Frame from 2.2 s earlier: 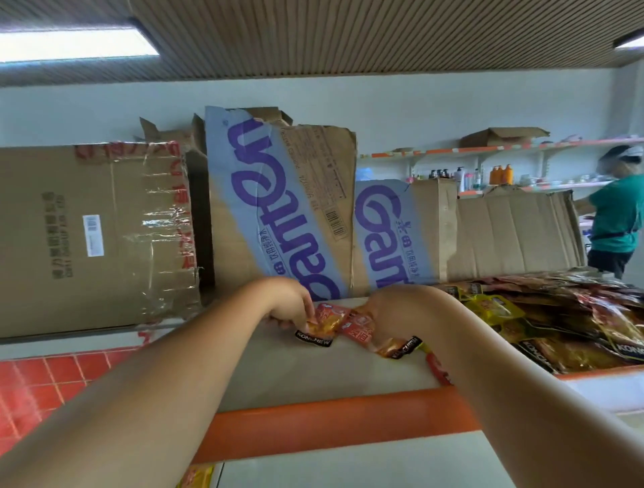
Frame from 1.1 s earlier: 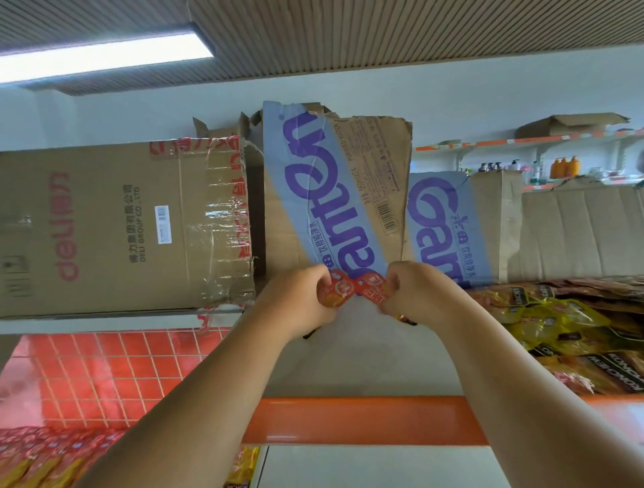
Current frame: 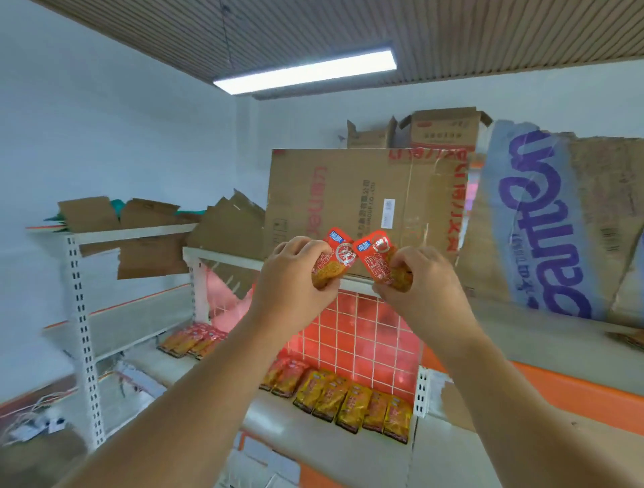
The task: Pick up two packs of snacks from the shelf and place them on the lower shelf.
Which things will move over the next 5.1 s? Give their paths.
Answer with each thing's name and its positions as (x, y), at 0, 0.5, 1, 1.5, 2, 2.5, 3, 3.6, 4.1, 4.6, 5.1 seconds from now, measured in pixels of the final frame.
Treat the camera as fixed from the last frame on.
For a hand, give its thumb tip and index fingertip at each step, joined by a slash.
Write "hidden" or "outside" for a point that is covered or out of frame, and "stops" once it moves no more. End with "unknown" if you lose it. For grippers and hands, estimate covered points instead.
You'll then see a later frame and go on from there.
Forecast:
red and yellow snack pack: (331, 262) (123, 299) (156, 312) (191, 322) (193, 332) (193, 334) (191, 336) (190, 335) (190, 333) (183, 327) hidden
red and yellow snack pack: (383, 261) (163, 296) (190, 309) (217, 321) (210, 338) (201, 339) (198, 338) (199, 341) (198, 339) (197, 328) hidden
left hand: (337, 279)/(326, 250) (144, 315)/(130, 291) (168, 322)/(161, 308) (197, 333)/(192, 320) (198, 343)/(192, 342) (205, 342)/(201, 333) (205, 345)/(203, 336) (204, 345)/(205, 334) (205, 345)/(203, 340) (237, 324)/(244, 323) (312, 318)/(331, 313)
right hand: (375, 289)/(391, 273) (170, 324)/(185, 306) (185, 326)/(201, 316) (210, 335)/(226, 327) (206, 355)/(223, 348) (204, 350)/(224, 349) (202, 347)/(224, 349) (206, 350)/(227, 350) (211, 346)/(226, 346) (246, 328)/(252, 327) (339, 322)/(347, 313)

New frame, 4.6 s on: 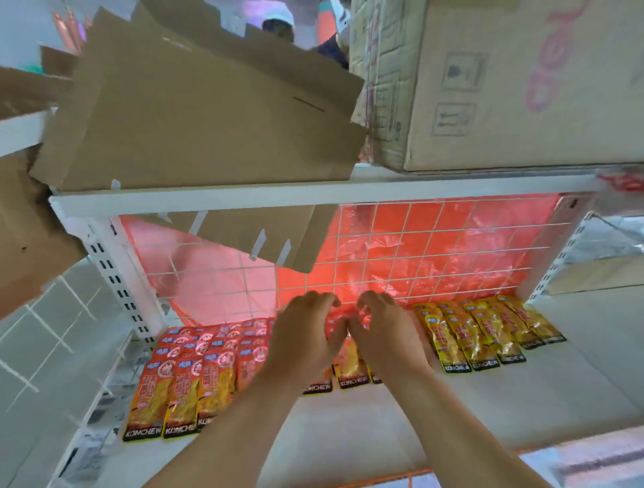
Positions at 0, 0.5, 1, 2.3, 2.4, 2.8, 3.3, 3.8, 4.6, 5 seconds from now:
left hand: (344, 319)/(337, 309) outside outside outside outside outside outside outside outside outside
right hand: (352, 315)/(356, 308) outside outside outside outside outside outside outside outside outside

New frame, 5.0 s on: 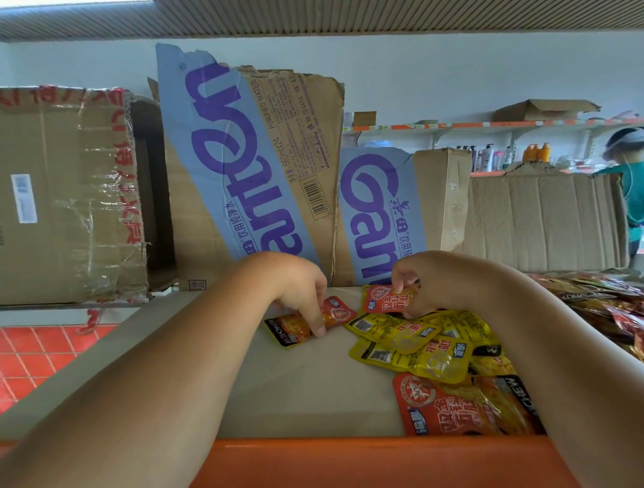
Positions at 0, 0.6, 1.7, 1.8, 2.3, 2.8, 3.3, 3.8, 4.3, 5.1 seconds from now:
red and yellow snack pack: (308, 322) (303, 305) (321, 335) (318, 335) (109, 275) hidden hidden outside outside outside
red and yellow snack pack: (394, 299) (395, 298) (392, 283) (389, 281) (231, 239) hidden hidden outside outside outside
left hand: (325, 336)/(317, 309) (311, 296)/(316, 292) (328, 347)/(321, 328) (322, 347)/(315, 325) (132, 320)/(110, 271) unknown
right hand: (402, 317)/(393, 293) (400, 314)/(395, 291) (384, 301)/(385, 278) (377, 296)/(381, 276) (249, 279)/(260, 240) outside outside outside outside outside

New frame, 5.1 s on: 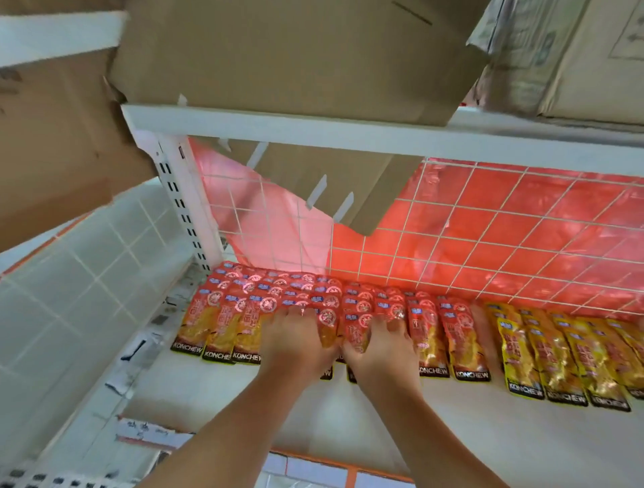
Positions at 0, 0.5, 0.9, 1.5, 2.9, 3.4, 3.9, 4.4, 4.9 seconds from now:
red and yellow snack pack: (322, 330) (322, 337) (322, 337) (324, 368) hidden hidden hidden hidden hidden
left hand: (343, 334)/(311, 316) (334, 332)/(309, 316) (332, 328)/(311, 312) (366, 309)/(347, 302) unknown
right hand: (343, 338)/(368, 320) (337, 332)/(366, 318) (341, 335)/(362, 315) (381, 303)/(393, 295) unknown

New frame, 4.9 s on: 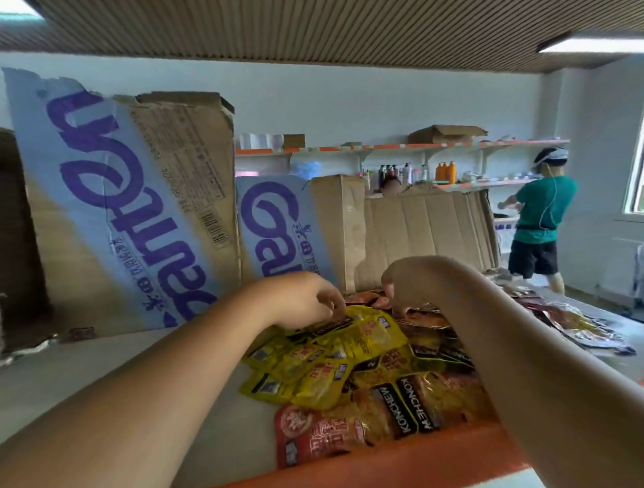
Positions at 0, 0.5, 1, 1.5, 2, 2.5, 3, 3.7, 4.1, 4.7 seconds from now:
red and yellow snack pack: (314, 327) (308, 334) (294, 337) (297, 326) (300, 331) (284, 292) (11, 285) hidden hidden outside
red and yellow snack pack: (387, 302) (376, 303) (356, 274) (380, 287) (354, 312) (346, 287) (135, 261) hidden outside outside
left hand: (333, 312)/(350, 312) (338, 320)/(316, 313) (321, 329)/(308, 313) (317, 322)/(312, 302) (321, 331)/(309, 311) (278, 318)/(282, 279) (18, 341)/(13, 277) unknown
right hand: (396, 311)/(391, 296) (382, 314)/(376, 302) (352, 273)/(355, 274) (367, 263)/(372, 272) (358, 327)/(362, 317) (349, 303)/(349, 288) (160, 291)/(165, 267) unknown

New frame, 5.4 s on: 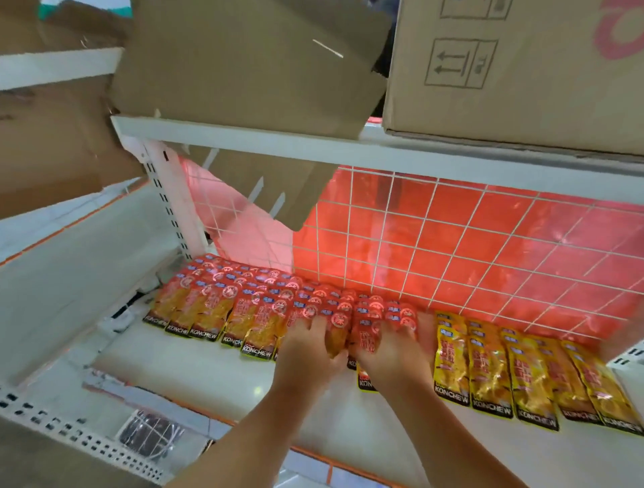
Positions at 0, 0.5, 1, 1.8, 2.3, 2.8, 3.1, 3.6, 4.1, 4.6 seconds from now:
red and yellow snack pack: (337, 333) (334, 334) (335, 340) (335, 341) (335, 340) (332, 371) (332, 371) hidden hidden hidden
red and yellow snack pack: (368, 344) (358, 345) (359, 348) (360, 350) (363, 351) (363, 363) (363, 363) hidden hidden hidden
left hand: (343, 354)/(326, 333) (345, 339)/(329, 314) (347, 343)/(329, 323) (344, 343)/(329, 320) (345, 344)/(331, 320) (397, 301)/(392, 278) (569, 245)/(562, 198) unknown
right hand: (353, 339)/(372, 324) (348, 339)/(373, 317) (349, 340)/(373, 321) (349, 339)/(370, 318) (358, 329)/(376, 315) (412, 287)/(424, 281) (614, 217)/(634, 185) unknown

